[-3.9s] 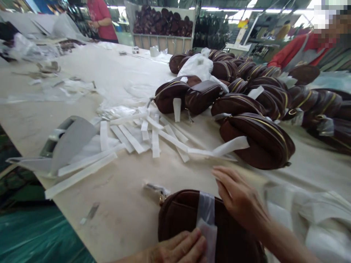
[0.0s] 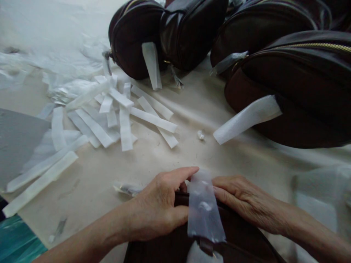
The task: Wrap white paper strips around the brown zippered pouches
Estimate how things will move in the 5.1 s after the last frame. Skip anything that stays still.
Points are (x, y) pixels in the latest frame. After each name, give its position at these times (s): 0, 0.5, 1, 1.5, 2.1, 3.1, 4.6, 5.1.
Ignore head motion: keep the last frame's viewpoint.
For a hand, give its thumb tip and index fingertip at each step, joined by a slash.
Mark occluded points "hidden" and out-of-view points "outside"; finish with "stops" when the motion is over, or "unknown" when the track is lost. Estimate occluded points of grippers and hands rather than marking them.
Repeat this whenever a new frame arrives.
brown zippered pouch: (203, 235) (209, 235) (207, 231) (207, 232) outside outside hidden hidden
wide white paper wrap: (204, 212) (210, 211) (187, 201) (217, 215) outside outside hidden hidden
white paper strip: (185, 187) (190, 187) (220, 198) (196, 194) (228, 184) (207, 143) stops
left hand: (192, 205)/(205, 174) (190, 205)/(197, 176) (179, 180)/(189, 170) (195, 201)/(191, 200) (193, 202)/(188, 198) outside unknown
right hand: (208, 192)/(208, 208) (212, 198)/(208, 201) (229, 196)/(228, 204) (221, 196)/(219, 196) (240, 226)/(229, 228) outside unknown

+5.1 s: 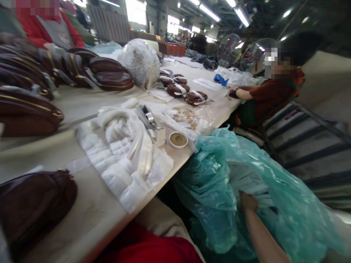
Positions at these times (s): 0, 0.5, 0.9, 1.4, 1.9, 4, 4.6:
long white paper strip: hidden (120, 188) (42, 223) outside stops

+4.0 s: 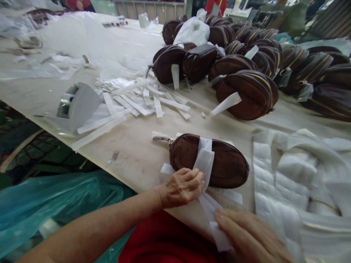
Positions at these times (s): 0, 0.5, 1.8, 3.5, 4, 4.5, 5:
wide white paper wrap: (204, 172) (203, 159) (207, 158) (204, 159) (205, 156) stops
left hand: (200, 188)/(203, 185) (193, 196)/(197, 190) (206, 172)/(210, 165) (207, 172)/(209, 163) (206, 174)/(208, 164) (206, 173)/(208, 164) (204, 172)/(207, 166)
right hand: (232, 235)/(213, 222) (210, 149)/(207, 153) outside unknown

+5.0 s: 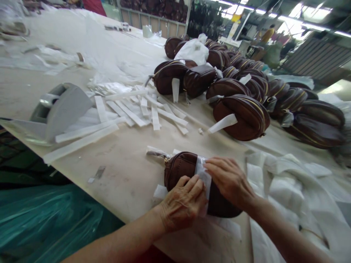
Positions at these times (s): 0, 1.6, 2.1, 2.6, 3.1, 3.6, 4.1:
brown zippered pouch: (241, 117) (241, 117) (239, 116) (243, 147) (220, 222) (216, 218) (209, 215)
right hand: (210, 170)/(203, 166) (334, 154)/(318, 151) (241, 112)/(255, 106) (262, 152)/(270, 145) (247, 247)/(246, 229) (243, 232)/(247, 203) (232, 225)/(236, 213)

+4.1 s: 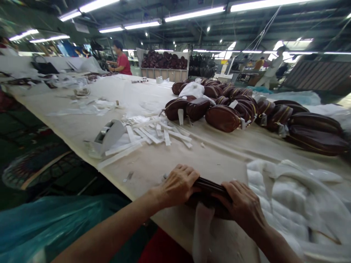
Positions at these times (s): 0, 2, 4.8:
brown zippered pouch: (206, 196) (182, 183) (213, 193)
white paper strip: hidden (185, 140) (206, 188)
left hand: (203, 189)/(199, 182) (211, 202)/(207, 190) (209, 189)/(210, 177)
right hand: (217, 194)/(222, 190) (198, 151)/(199, 153) outside

